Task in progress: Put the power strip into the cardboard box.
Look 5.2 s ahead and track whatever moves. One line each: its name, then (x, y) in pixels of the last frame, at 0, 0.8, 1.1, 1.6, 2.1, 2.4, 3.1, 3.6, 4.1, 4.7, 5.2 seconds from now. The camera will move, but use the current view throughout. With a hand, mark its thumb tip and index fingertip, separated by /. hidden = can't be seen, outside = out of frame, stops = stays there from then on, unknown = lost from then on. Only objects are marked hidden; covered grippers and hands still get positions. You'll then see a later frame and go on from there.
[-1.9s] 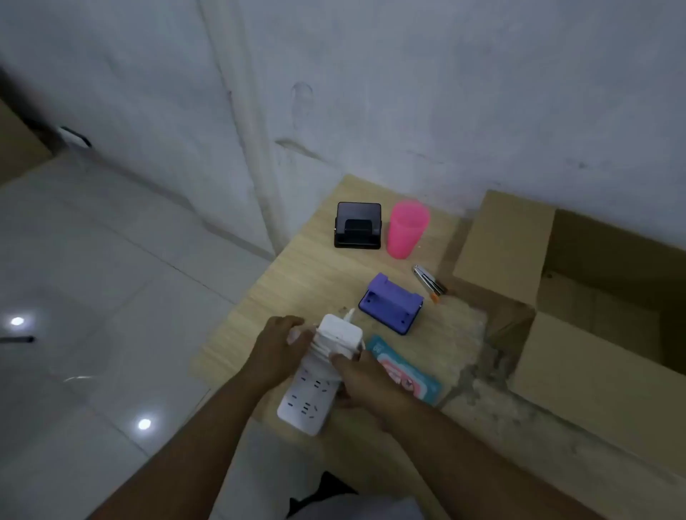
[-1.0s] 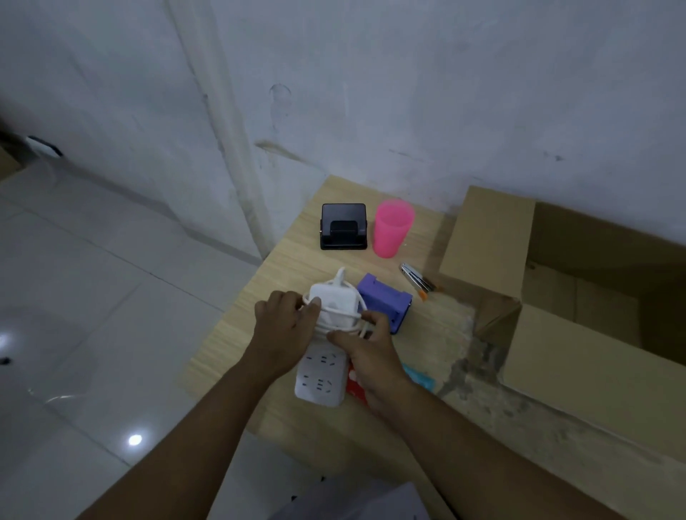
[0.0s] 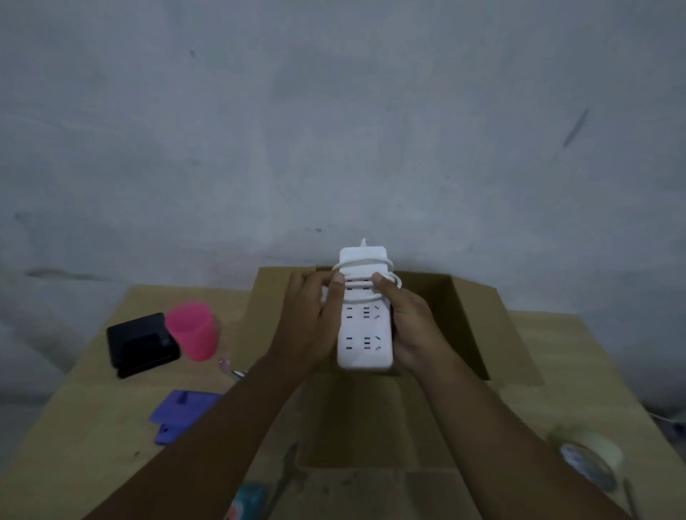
white power strip: (364, 309) (358, 331) (350, 340) (343, 355) (358, 343) (359, 341) (344, 344) (351, 351) stops
left hand: (336, 275)/(339, 283) (344, 306)/(339, 307) (313, 308)/(298, 298) (313, 306)/(301, 300) (316, 306)/(304, 296) (316, 307)/(303, 296) (315, 306)/(303, 297) (315, 307)/(302, 297) (316, 304)/(306, 298) (318, 301)/(316, 305) (322, 299)/(323, 286)
right hand: (370, 279)/(362, 281) (355, 302)/(345, 317) (355, 309)/(344, 324) (325, 321)/(337, 326) (351, 322)/(362, 313) (352, 316)/(352, 316) (338, 318)/(336, 323) (347, 324)/(346, 336) (352, 346)/(353, 346) (348, 330)/(355, 302) (336, 348)/(344, 301)

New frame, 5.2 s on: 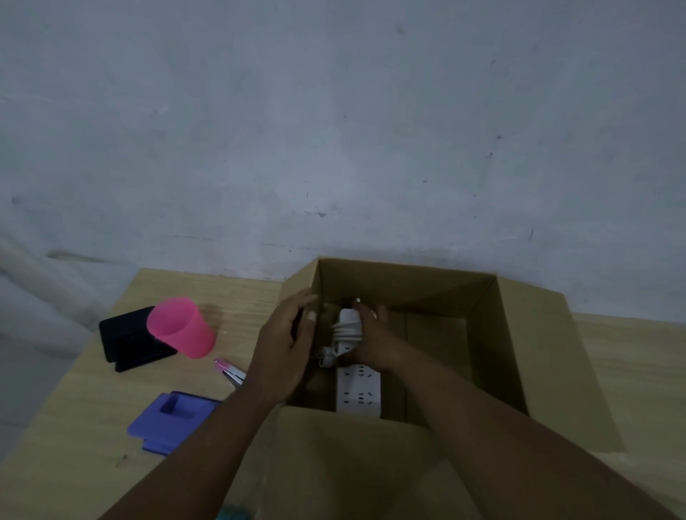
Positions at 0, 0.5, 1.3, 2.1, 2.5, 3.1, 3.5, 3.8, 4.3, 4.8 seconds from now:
white power strip: (356, 368) (354, 364) (386, 339) (361, 356) (367, 360) (329, 367) (320, 367) (319, 368) (319, 360) (319, 360)
left hand: (311, 311)/(316, 291) (317, 287)/(330, 289) (370, 301)/(374, 299) (372, 338)/(376, 331) (354, 343)/(370, 336) (306, 309)/(308, 290) (302, 317)/(311, 289) (303, 317)/(312, 290) (293, 322)/(292, 293) (187, 385)/(197, 366)
right hand: (336, 363)/(353, 301) (328, 334)/(344, 322) (381, 314)/(379, 290) (357, 330)/(365, 307) (355, 338)/(352, 326) (311, 335)/(346, 319) (308, 351)/(327, 337) (297, 347)/(323, 341) (356, 322)/(355, 319) (256, 365)/(244, 368)

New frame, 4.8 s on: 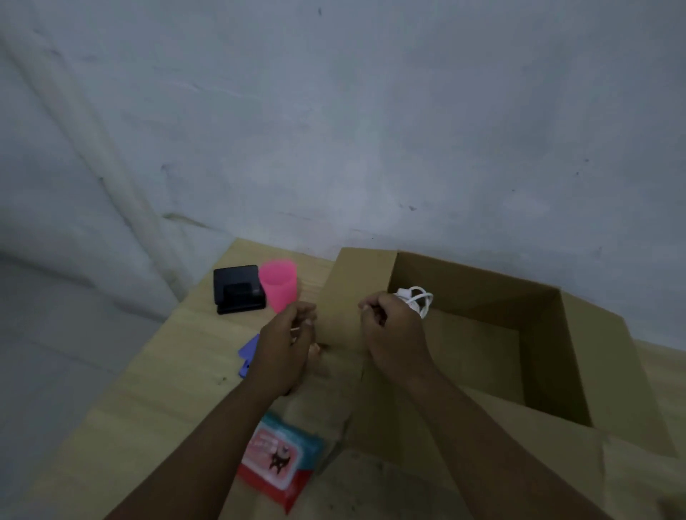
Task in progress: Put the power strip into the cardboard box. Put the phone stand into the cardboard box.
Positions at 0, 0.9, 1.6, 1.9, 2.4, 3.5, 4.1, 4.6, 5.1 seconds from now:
purple hole punch (phone stand): (250, 355) (289, 369) (264, 332) (319, 318) (466, 314) (446, 329) (449, 326) stops
left hand: (307, 317)/(314, 305) (261, 368)/(272, 341) (245, 355)/(233, 339) (298, 337)/(287, 320) (432, 304)/(424, 281) (415, 303)/(411, 286) (415, 303)/(412, 294) (391, 305)/(393, 294) (282, 307)/(285, 302)
right hand: (371, 306)/(360, 307) (279, 391)/(285, 364) (224, 335)/(249, 322) (287, 318)/(308, 301) (486, 296)/(482, 298) (471, 313)/(469, 323) (467, 318)/(466, 318) (426, 316)/(428, 315) (339, 326)/(345, 320)

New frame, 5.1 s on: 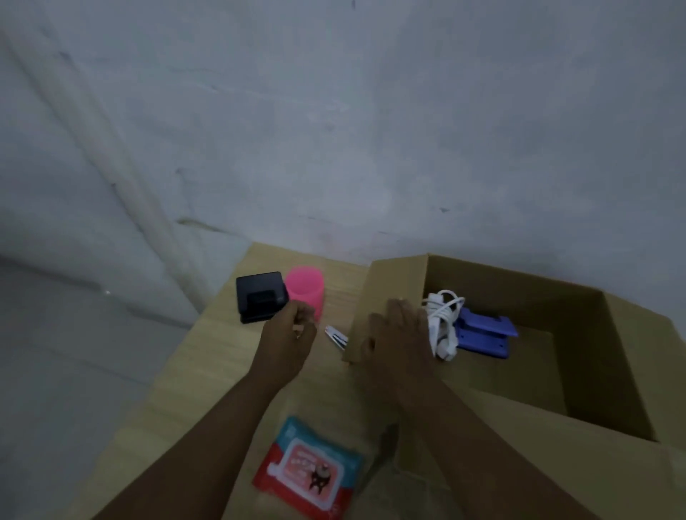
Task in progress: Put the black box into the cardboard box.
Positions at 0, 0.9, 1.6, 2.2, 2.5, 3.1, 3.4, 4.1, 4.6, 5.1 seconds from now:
black box-shaped hole punch: (262, 296) (268, 308) (253, 289) (469, 299) (524, 331) (499, 375) (485, 370) (478, 366) (481, 367) (487, 366)
left hand: (311, 319)/(313, 314) (253, 296)/(251, 284) (229, 272)/(225, 270) (451, 281)/(455, 273) (524, 318)/(530, 304) (452, 317)/(450, 287) (435, 310)/(432, 278) (429, 306)/(432, 285) (430, 302)/(431, 288) (417, 318)/(417, 303)
right hand: (373, 339)/(377, 331) (372, 336)/(373, 340) (380, 328)/(375, 331) (482, 293)/(472, 291) (529, 318)/(543, 306) (517, 376)/(511, 363) (504, 376)/(503, 361) (493, 370)/(493, 351) (496, 352)/(494, 336) (448, 343)/(455, 355)

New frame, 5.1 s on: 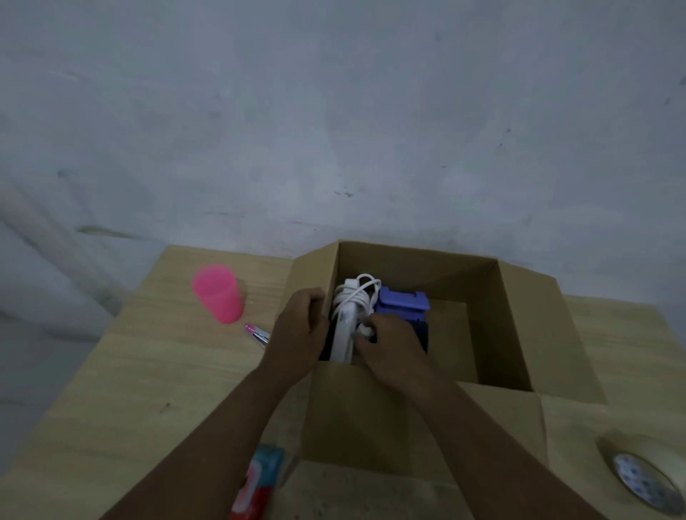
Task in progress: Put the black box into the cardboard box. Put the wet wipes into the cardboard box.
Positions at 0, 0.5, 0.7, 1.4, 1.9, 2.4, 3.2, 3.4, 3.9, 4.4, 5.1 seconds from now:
red and teal wet wipes pack: (255, 482) (255, 482) (255, 482) (240, 428) (297, 325) (441, 293) (446, 324) (445, 328) (446, 326) (447, 323) (452, 322)
left hand: (323, 306)/(323, 291) (248, 380)/(253, 362) (249, 459)/(253, 398) (231, 454)/(221, 422) (278, 314)/(268, 294) (422, 294)/(415, 283) (406, 320)/(408, 288) (406, 320)/(408, 288) (405, 322)/(407, 290) (406, 322)/(407, 290) (367, 298)/(362, 296)
right hand: (353, 328)/(361, 338) (294, 378)/(307, 349) (279, 403)/(284, 370) (275, 401)/(275, 391) (298, 338)/(291, 327) (461, 287)/(464, 290) (456, 321)/(464, 304) (436, 328)/(452, 312) unknown

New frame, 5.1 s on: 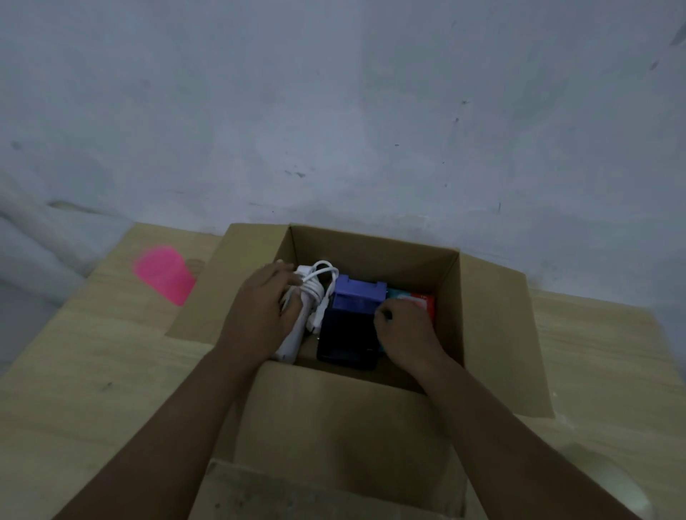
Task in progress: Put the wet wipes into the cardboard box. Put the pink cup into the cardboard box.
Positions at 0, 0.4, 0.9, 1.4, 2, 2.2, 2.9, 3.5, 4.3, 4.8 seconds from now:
pink plastic cup: (165, 274) (165, 274) (165, 274) (161, 261) (235, 227) (329, 269) (398, 345) (398, 363) (424, 361) (424, 361)
left hand: (297, 289)/(300, 285) (247, 290)/(250, 279) (171, 281)/(146, 241) (173, 281)/(147, 231) (249, 257)/(226, 183) (335, 293)/(329, 227) (314, 306)/(313, 301) (316, 306)/(314, 306) (291, 296)/(297, 298) (169, 317)/(183, 309)
right hand: (379, 307)/(376, 316) (298, 297)/(298, 311) (218, 290)/(229, 292) (223, 292)/(231, 291) (239, 257)/(262, 228) (308, 293)/(345, 247) (387, 354)/(401, 300) (391, 361)/(397, 330) (317, 324)/(330, 323) (212, 323)/(219, 294)

